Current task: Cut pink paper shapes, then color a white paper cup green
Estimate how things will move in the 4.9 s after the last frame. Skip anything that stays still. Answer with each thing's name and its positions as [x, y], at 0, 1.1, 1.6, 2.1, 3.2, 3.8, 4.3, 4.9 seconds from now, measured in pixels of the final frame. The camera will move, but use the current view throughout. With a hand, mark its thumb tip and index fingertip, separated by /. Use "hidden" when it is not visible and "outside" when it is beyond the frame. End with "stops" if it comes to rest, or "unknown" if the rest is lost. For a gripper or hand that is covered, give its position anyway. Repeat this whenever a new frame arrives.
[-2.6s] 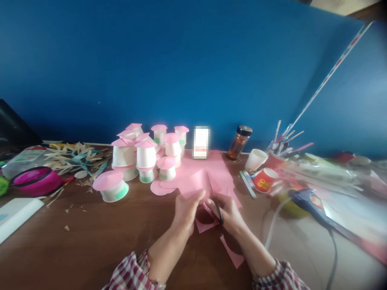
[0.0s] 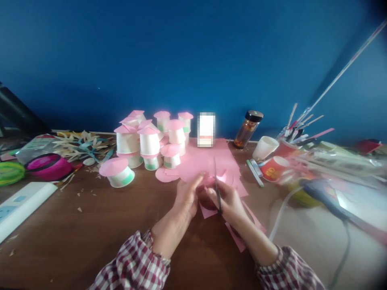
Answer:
right hand: [207, 190]/[207, 191] [206, 192]/[208, 194] [206, 192]/[209, 194] [205, 191]/[209, 194] [206, 192]/[210, 195] [206, 192]/[209, 195] [206, 192]/[209, 196] [206, 192]/[211, 198]

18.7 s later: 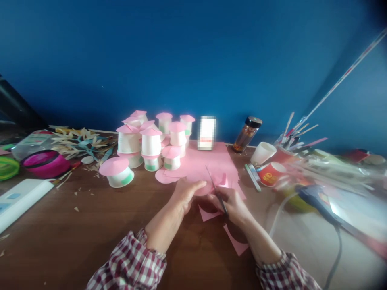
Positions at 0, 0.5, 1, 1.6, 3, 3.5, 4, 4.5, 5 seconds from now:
black-handled scissors: [216, 193] [217, 193] [216, 192] [240, 181] [223, 188] [220, 189] [219, 189] [217, 190] [216, 192]
rounded pink paper piece: [200, 179] [200, 179] [199, 178] [201, 170] [199, 170] [201, 172] [201, 171] [199, 172] [200, 174]
left hand: [208, 181]/[204, 180] [209, 180]/[204, 179] [207, 180]/[202, 178] [203, 175]/[199, 172] [205, 174]/[203, 176] [204, 175]/[202, 177] [204, 174]/[202, 177] [204, 174]/[199, 176] [207, 177]/[205, 177]
right hand: [208, 197]/[211, 201] [208, 197]/[212, 202] [207, 196]/[217, 204] [236, 176]/[228, 182] [212, 189]/[214, 193] [210, 190]/[212, 194] [209, 190]/[210, 195] [208, 193]/[209, 197] [207, 194]/[210, 199]

